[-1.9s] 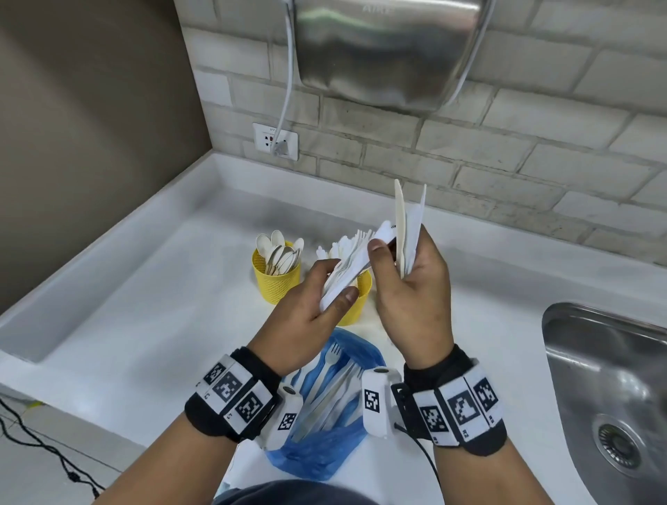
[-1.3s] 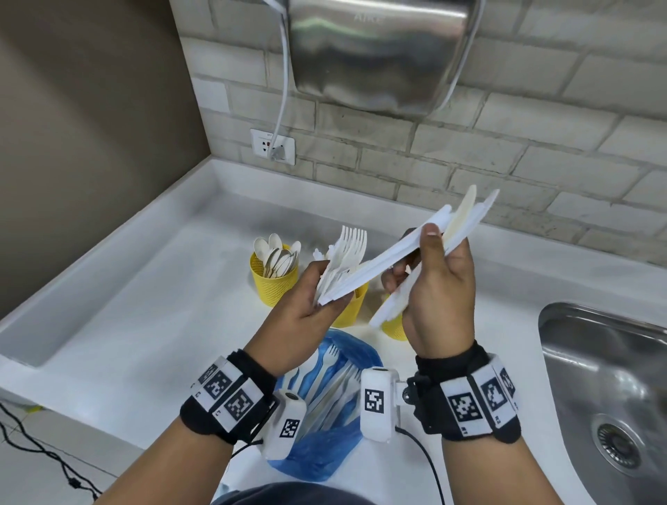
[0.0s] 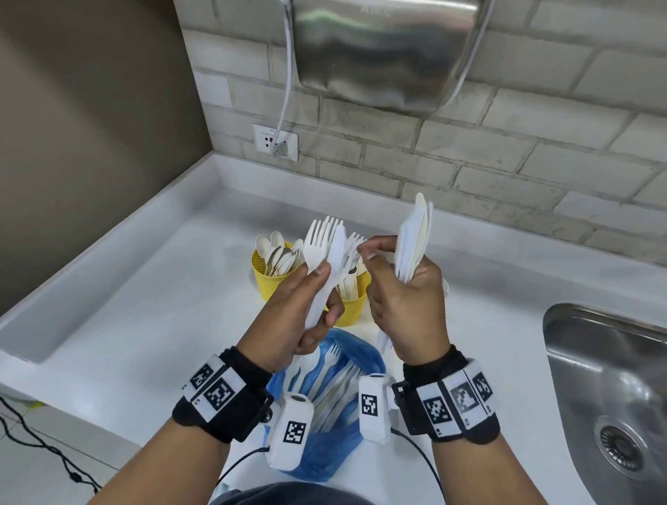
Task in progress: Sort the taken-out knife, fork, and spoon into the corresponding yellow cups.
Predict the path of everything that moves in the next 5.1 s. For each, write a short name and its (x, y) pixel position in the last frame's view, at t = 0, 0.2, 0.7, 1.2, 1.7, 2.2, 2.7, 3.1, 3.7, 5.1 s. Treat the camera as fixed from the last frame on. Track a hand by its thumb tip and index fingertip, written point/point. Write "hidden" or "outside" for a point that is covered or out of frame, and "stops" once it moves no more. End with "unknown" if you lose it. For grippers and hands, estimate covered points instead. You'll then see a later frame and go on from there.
bunch of white plastic knives: (405, 266) (397, 263) (406, 263) (417, 261) (446, 277) (442, 283) (460, 257) (378, 272) (425, 268) hidden
bunch of white plastic forks: (315, 273) (314, 273) (322, 275) (329, 269) (303, 263) (304, 266) (311, 282) (321, 302) (296, 282) (306, 277)
left hand: (326, 262)/(335, 296) (324, 262)/(340, 295) (333, 270)/(352, 267) (338, 275)/(356, 264) (318, 264)/(340, 276) (328, 271)/(340, 287) (332, 271)/(344, 291) (345, 279)/(359, 298) (319, 272)/(330, 283) (322, 276)/(338, 293)
right hand: (371, 249)/(365, 253) (357, 260)/(357, 251) (357, 257)/(360, 250) (371, 254)/(369, 257) (453, 237)/(443, 255) (434, 253)/(437, 255) (452, 223)/(443, 233) (348, 255)/(350, 279) (399, 259)/(386, 269) (346, 241)/(333, 239)

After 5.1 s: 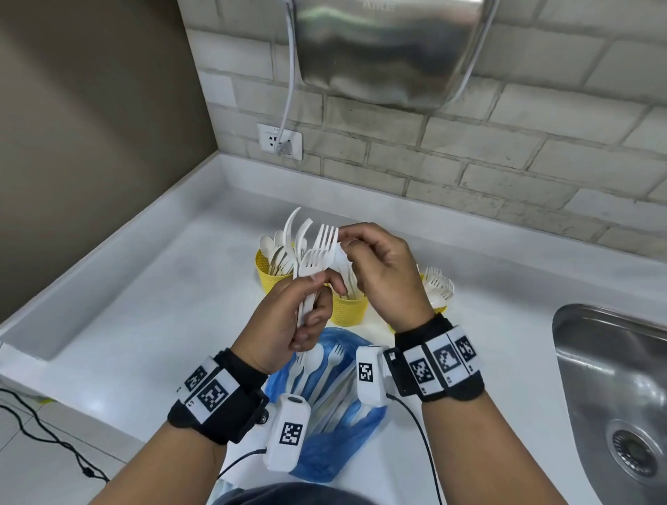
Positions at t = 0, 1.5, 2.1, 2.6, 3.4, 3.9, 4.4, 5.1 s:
bunch of white plastic forks: (306, 277) (319, 278) (331, 284) (330, 284) (341, 288) (358, 270) (432, 262) (440, 290)
left hand: (323, 277)/(339, 293) (325, 260)/(346, 292) (330, 263)/(368, 311) (325, 260)/(352, 307) (356, 299)/(352, 332) (346, 289)/(361, 297) (363, 307)/(360, 293) (340, 306)/(348, 295)
right hand: (347, 241)/(334, 239) (338, 260)/(334, 252) (352, 247)/(352, 238) (354, 247)/(356, 235) (349, 249)/(342, 234) (367, 245)/(364, 234) (433, 248)/(427, 258) (448, 282)/(451, 286)

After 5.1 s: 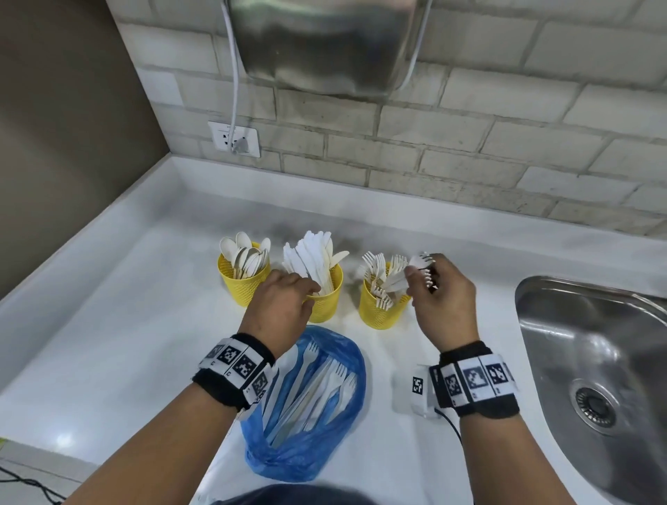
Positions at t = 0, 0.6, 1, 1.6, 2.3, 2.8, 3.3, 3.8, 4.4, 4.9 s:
bunch of mixed white plastic cutlery: (308, 393) (308, 393) (308, 393) (308, 393) (308, 393) (308, 393) (308, 393) (299, 401) (294, 380) (300, 385)
left hand: (309, 303)/(316, 291) (296, 290)/(298, 287) (240, 289)/(242, 274) (234, 287)/(244, 279) (282, 344)/(275, 330) (308, 409)/(288, 413) (285, 408)/(273, 413) (286, 389)/(264, 394) (299, 400)/(285, 372) (288, 396)/(287, 380)
right hand: (411, 269)/(414, 272) (381, 270)/(379, 248) (373, 282)/(399, 243) (368, 304)/(406, 259) (381, 312)/(396, 274) (314, 409)/(314, 417) (332, 412)/(345, 435) (339, 417)/(336, 411) (332, 423)/(301, 383) (331, 414)/(328, 373)

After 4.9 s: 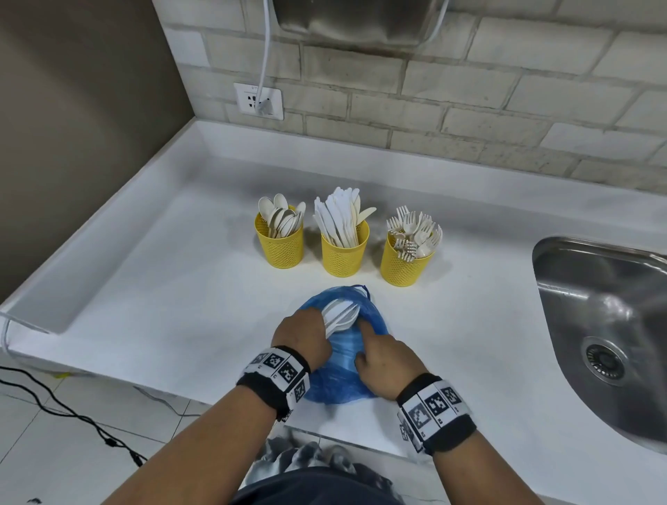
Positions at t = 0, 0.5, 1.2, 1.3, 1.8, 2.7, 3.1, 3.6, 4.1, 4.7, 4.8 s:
blue plastic bag: (341, 346) (342, 349) (342, 340) (344, 337) (348, 338) (340, 340) (339, 348) (350, 352) (363, 333) stops
bunch of mixed white plastic cutlery: (333, 321) (331, 324) (328, 311) (331, 309) (332, 305) (312, 294) (289, 281) (298, 276) (323, 270) (348, 247) (345, 253)
left hand: (319, 337)/(317, 324) (320, 338)/(322, 337) (319, 334)/(329, 304) (322, 333)/(334, 303) (331, 325)/(329, 312) (323, 311)/(321, 304) (310, 282)/(310, 274) (320, 268)/(320, 261) (349, 274)/(349, 248) (374, 259)/(326, 193) (375, 251)/(311, 175)
right hand: (359, 351)/(355, 318) (367, 321)/(367, 311) (375, 313)/(374, 299) (372, 310)/(368, 297) (386, 292)/(385, 300) (379, 303)/(386, 308) (386, 320)/(393, 327) (319, 356)/(330, 308) (344, 323)/(343, 269) (338, 282)/(336, 271) (324, 289)/(327, 266)

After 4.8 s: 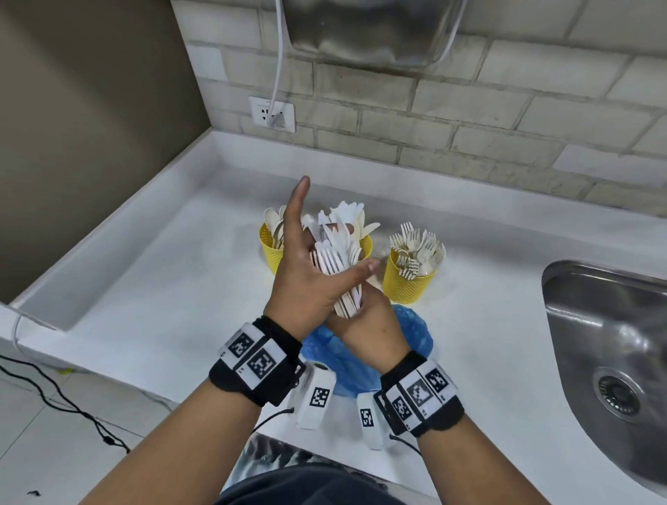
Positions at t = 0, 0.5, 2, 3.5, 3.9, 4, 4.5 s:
bunch of mixed white plastic cutlery: (338, 271) (338, 269) (351, 227) (340, 233) (343, 242) (345, 240) (346, 232)
left hand: (371, 269)/(312, 190) (362, 239)/(345, 227) (368, 243)/(379, 227) (364, 238)/(365, 221) (357, 242)/(366, 237) (362, 240)/(364, 230) (370, 243)/(373, 227)
right hand: (321, 303)/(325, 281) (313, 302)/(319, 306) (329, 284)/(324, 259) (403, 201)/(395, 176) (356, 199)/(354, 165) (390, 198)/(382, 159) (380, 222)/(383, 194)

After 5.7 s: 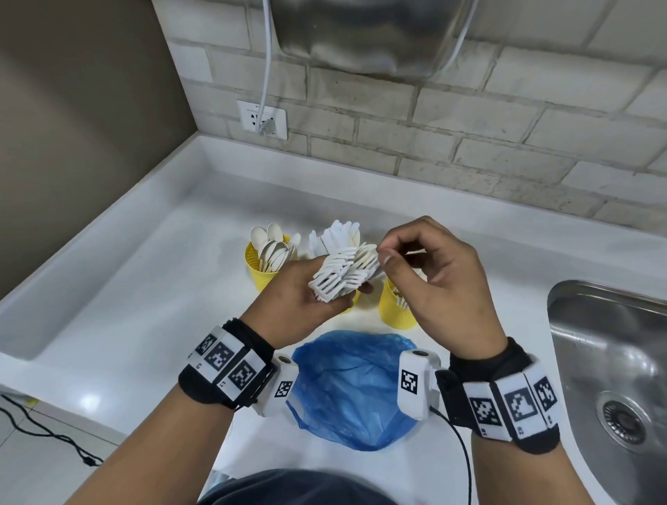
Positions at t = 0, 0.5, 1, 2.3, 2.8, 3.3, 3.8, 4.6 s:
bunch of mixed white plastic cutlery: (342, 275) (344, 280) (341, 283) (342, 289) (340, 287) (339, 286) (336, 291) (319, 284)
small bunch of white and cream plastic knives: hidden (378, 266) (419, 240) (408, 262) (413, 246) (404, 244) (396, 240) (475, 226)
left hand: (350, 292)/(365, 274) (348, 306)/(369, 293) (354, 305)/(366, 301) (349, 315)/(366, 309) (349, 311)/(363, 301) (351, 312)/(362, 303) (356, 314)/(367, 300) (345, 272)/(349, 291)
right hand: (383, 254)/(381, 253) (395, 261)/(383, 258) (465, 208)/(456, 208) (373, 266)/(374, 262) (395, 234)/(391, 243) (391, 237)/(392, 245) (390, 229)/(374, 240) (498, 178)/(485, 211)

